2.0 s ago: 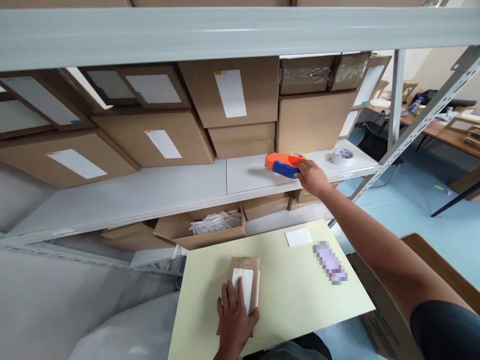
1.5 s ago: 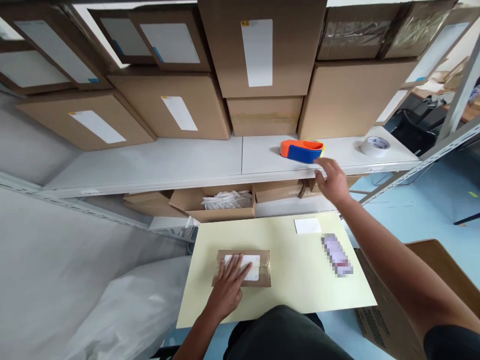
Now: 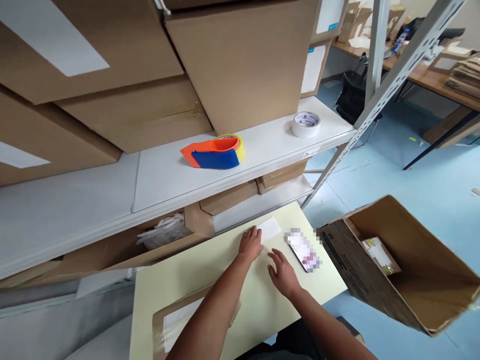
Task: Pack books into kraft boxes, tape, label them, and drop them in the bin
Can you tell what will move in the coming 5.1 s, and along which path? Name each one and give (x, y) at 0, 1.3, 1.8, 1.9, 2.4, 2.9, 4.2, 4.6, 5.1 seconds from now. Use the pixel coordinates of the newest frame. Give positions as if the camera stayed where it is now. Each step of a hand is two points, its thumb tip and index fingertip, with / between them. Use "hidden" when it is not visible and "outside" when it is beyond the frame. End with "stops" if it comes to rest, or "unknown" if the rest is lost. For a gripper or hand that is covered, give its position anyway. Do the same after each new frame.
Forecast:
white adhesive label: (266, 230) (246, 242) (243, 237) (244, 237) (244, 240) (215, 247) outside outside outside
left hand: (260, 244)/(262, 233) (233, 237)/(231, 232) (231, 238)/(231, 234) (231, 238)/(231, 234) (229, 245)/(230, 241) (195, 256)/(197, 252) outside outside outside
right hand: (272, 266)/(266, 253) (265, 239)/(258, 230) (262, 238)/(255, 228) (262, 237)/(255, 227) (261, 236)/(254, 226) (260, 239)/(253, 227) outside outside outside

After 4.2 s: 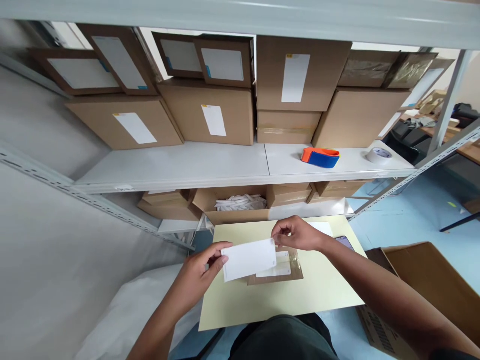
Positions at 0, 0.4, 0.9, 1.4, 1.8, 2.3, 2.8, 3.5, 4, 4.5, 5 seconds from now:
white adhesive label: (249, 259) (228, 268) (231, 269) (234, 271) (164, 282) (170, 310) (211, 288) (285, 292) (276, 269) (274, 263) (274, 261)
label backing paper: hidden hidden hidden (238, 260) (257, 230) (225, 204) hidden hidden hidden hidden hidden
left hand: (227, 255)/(231, 247) (197, 266)/(205, 253) (213, 280)/(219, 269) (211, 274)/(220, 275) (139, 302)/(137, 316) (138, 327)/(154, 324) (194, 301)/(203, 305) (271, 286)/(268, 274) (267, 270)/(263, 264) (265, 262)/(262, 256) (263, 258)/(261, 254)
right hand: (275, 241)/(273, 242) (257, 261)/(251, 263) (219, 268)/(227, 270) (224, 279)/(226, 282) (261, 232)/(267, 238) (226, 200)/(228, 200) (238, 237)/(245, 242) (301, 289)/(300, 286) (290, 267)/(290, 261) (286, 258)/(285, 251) (287, 256)/(287, 249)

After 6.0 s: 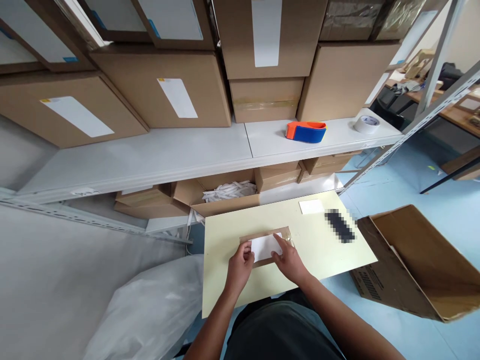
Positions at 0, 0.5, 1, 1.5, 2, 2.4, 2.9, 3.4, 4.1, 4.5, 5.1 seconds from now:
left hand: (252, 252)/(253, 245) (253, 254)/(254, 245) (271, 264)/(277, 246) (291, 254)/(290, 233) (291, 244)/(293, 230) (291, 235)/(289, 221) (277, 247)/(276, 232) (260, 259)/(260, 237) (253, 260)/(254, 238) (256, 262)/(260, 240) (262, 262)/(268, 241)
right hand: (276, 252)/(274, 234) (266, 276)/(261, 254) (279, 268)/(273, 249) (342, 230)/(343, 223) (344, 232)/(341, 226) (323, 235)/(314, 230) (290, 258)/(281, 242) (274, 260)/(270, 237) (261, 259)/(261, 234) (268, 262)/(270, 237) (271, 269)/(265, 249)

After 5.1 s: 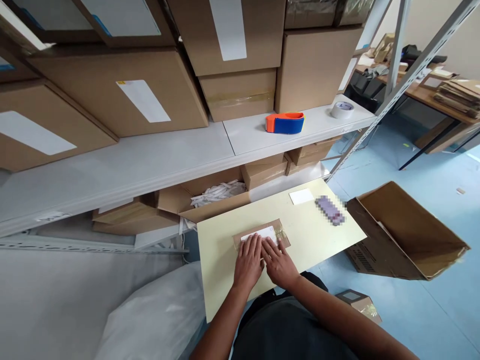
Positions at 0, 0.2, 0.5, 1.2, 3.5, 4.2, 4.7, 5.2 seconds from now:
small taped kraft box: (261, 243) (261, 243) (261, 243) (261, 243) (394, 196) (369, 208) stops
white adhesive label: (259, 238) (259, 238) (259, 238) (259, 238) (454, 184) hidden hidden hidden
left hand: (258, 257)/(261, 236) (257, 258)/(260, 235) (263, 257)/(267, 235) (253, 270)/(255, 247) (424, 180)/(414, 171) (347, 230)/(334, 225) unknown
right hand: (267, 263)/(259, 244) (277, 258)/(268, 241) (279, 262)/(270, 245) (272, 268)/(263, 248) outside (418, 218)/(404, 220) (342, 223)/(334, 222) (305, 248)/(299, 237)

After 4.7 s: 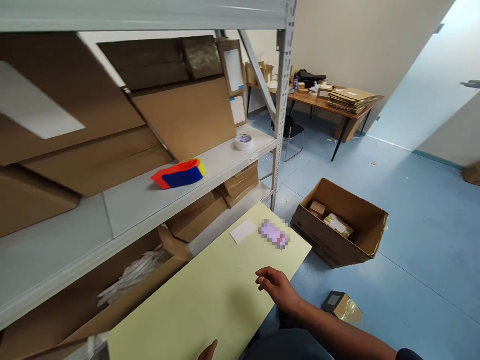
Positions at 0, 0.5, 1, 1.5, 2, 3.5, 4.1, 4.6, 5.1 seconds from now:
right hand: (258, 279)/(255, 276) (232, 327)/(227, 309) (253, 292)/(250, 270) (268, 298)/(256, 280) (266, 296)/(253, 283) unknown

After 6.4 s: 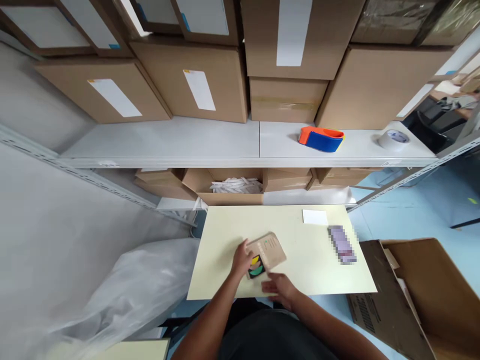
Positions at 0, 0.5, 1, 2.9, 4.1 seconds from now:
tan book with colorful semicircles: (264, 255) (253, 254) (262, 256) (269, 257) (264, 261)
left hand: (250, 252)/(249, 241) (247, 259)/(247, 246) (254, 261)/(258, 249) (257, 268)/(258, 252) (251, 263)/(248, 254)
right hand: (269, 266)/(269, 269) (267, 261)/(269, 257) unknown

